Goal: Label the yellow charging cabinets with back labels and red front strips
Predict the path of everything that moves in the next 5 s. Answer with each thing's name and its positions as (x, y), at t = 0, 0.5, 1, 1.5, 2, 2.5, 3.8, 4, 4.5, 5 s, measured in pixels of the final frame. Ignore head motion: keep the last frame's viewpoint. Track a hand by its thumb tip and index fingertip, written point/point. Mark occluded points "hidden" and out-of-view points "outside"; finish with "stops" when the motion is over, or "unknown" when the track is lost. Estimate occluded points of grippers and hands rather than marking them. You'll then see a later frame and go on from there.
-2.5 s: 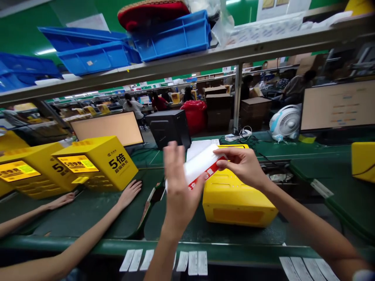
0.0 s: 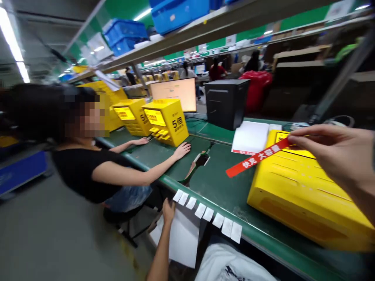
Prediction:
red label strip: hidden (275, 155) (311, 148) (304, 153) stops
white backing sheet: (182, 234) (215, 172) stops
yellow charging cabinet: (305, 191) (305, 191) (305, 191) (305, 191) (305, 191) (305, 191) (305, 191) (305, 191) (305, 191) (291, 176)
left hand: (173, 197)/(170, 202) (240, 160)/(235, 160) (269, 143)/(268, 147) (271, 142)/(269, 145) (273, 143)/(269, 144) (273, 143)/(270, 144) (274, 142)/(269, 143) (274, 144)/(270, 144) (275, 142)/(265, 136) (281, 146)/(275, 146)

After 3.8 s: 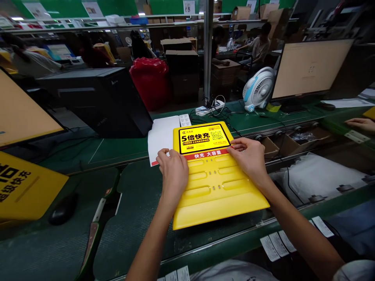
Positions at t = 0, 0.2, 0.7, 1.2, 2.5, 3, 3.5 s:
yellow charging cabinet: (213, 174) (213, 174) (213, 174) (208, 178) (271, 141) (310, 130) (310, 130)
green conveyor pallet: (182, 233) (182, 233) (182, 233) (182, 233) (243, 193) (288, 177) (288, 177)
white sheet with red label: (162, 138) (162, 138) (162, 138) (162, 138) (162, 138) (163, 142) (161, 122)
black power cable: hidden hidden hidden hidden hidden (267, 88) (317, 153)
left hand: (179, 155)/(177, 154) (180, 156)/(178, 156) (179, 155)/(168, 149) (184, 160)/(183, 156) (228, 194)/(212, 178) (160, 159)/(164, 161) (135, 129)/(132, 120)
right hand: (228, 148)/(229, 145) (228, 149)/(229, 144) (226, 147)/(224, 139) (232, 151)/(223, 150) unknown

